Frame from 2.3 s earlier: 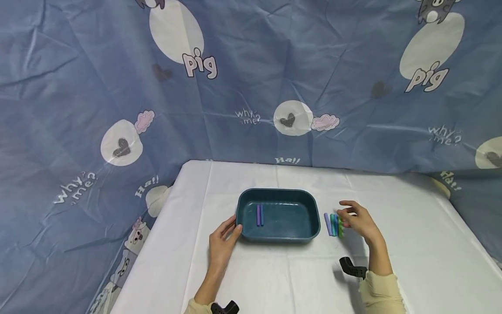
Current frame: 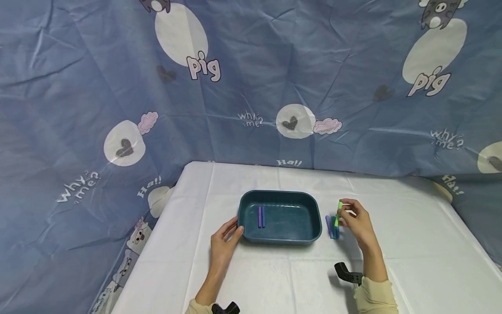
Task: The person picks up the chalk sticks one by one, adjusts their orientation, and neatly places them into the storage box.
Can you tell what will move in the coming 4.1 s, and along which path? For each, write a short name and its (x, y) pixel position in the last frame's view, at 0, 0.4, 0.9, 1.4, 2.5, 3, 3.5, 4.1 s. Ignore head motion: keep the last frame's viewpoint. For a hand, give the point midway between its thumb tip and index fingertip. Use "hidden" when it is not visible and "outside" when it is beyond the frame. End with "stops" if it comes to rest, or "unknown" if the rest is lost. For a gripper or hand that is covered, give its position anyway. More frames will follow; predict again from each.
lime green chalk stick: (338, 215) (331, 209) (318, 210) (311, 209) (299, 207) (292, 208) (289, 208) (283, 206)
right hand: (333, 206) (326, 200) (313, 201) (307, 200) (294, 198) (287, 199) (284, 200) (278, 198)

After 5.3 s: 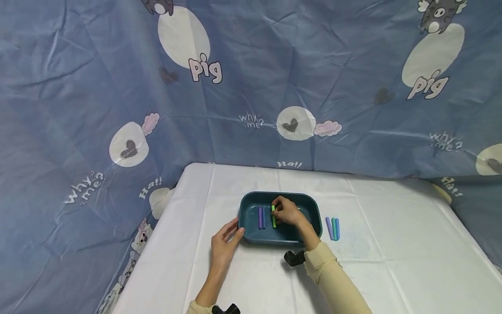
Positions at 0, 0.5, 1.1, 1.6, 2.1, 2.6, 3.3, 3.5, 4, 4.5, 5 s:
right hand: (267, 210) (265, 211) (263, 211) (263, 211) (270, 207) (279, 199) (294, 195) (297, 195) (306, 197) (312, 199) (317, 200)

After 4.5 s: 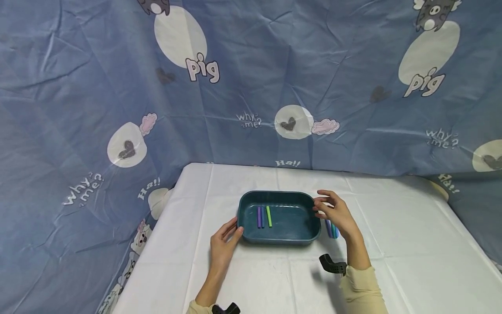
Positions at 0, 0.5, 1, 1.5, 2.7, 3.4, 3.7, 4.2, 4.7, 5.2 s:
blue chalk stick: (336, 232) (336, 232) (336, 232) (336, 232) (334, 223) (333, 210) (328, 210) (325, 210) (319, 211) (315, 211)
right hand: (311, 197) (316, 199) (327, 202) (334, 209) (330, 217) (328, 204) (323, 204) (320, 202) (314, 203) (309, 203)

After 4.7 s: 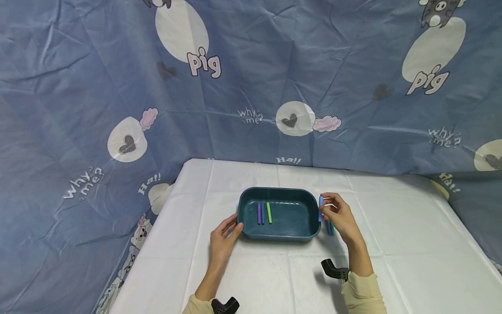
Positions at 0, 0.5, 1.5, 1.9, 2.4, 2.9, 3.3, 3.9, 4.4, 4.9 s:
blue chalk stick: (320, 208) (316, 208) (302, 205) (298, 204) (290, 206) (282, 208) (278, 211) (274, 211) stops
right hand: (315, 201) (310, 200) (297, 198) (293, 197) (284, 199) (277, 202) (272, 206) (268, 205) stops

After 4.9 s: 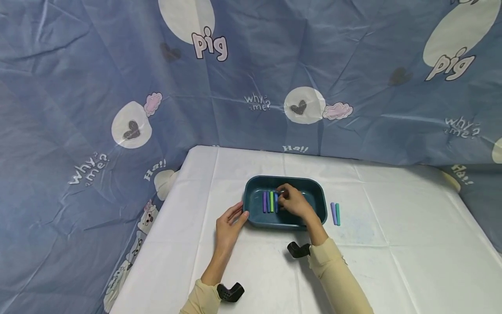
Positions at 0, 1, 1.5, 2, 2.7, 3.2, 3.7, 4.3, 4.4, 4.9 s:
right hand: (274, 194) (295, 185) (310, 184) (320, 187) (337, 195) (338, 205) (332, 208) (332, 205) (333, 204) (331, 198)

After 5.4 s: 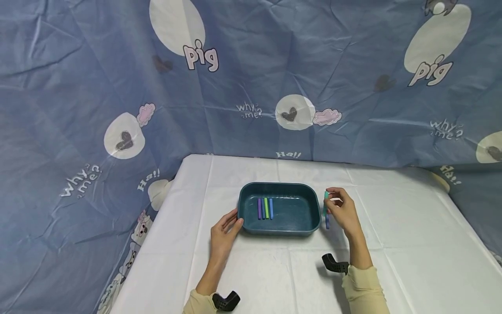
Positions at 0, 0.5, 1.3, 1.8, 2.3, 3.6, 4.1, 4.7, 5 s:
teal chalk stick: (325, 203) (315, 202) (303, 202) (295, 201) (284, 205) (276, 209) stops
right hand: (320, 195) (310, 193) (297, 193) (289, 193) (278, 197) (269, 202) (269, 201) (272, 202) (274, 202)

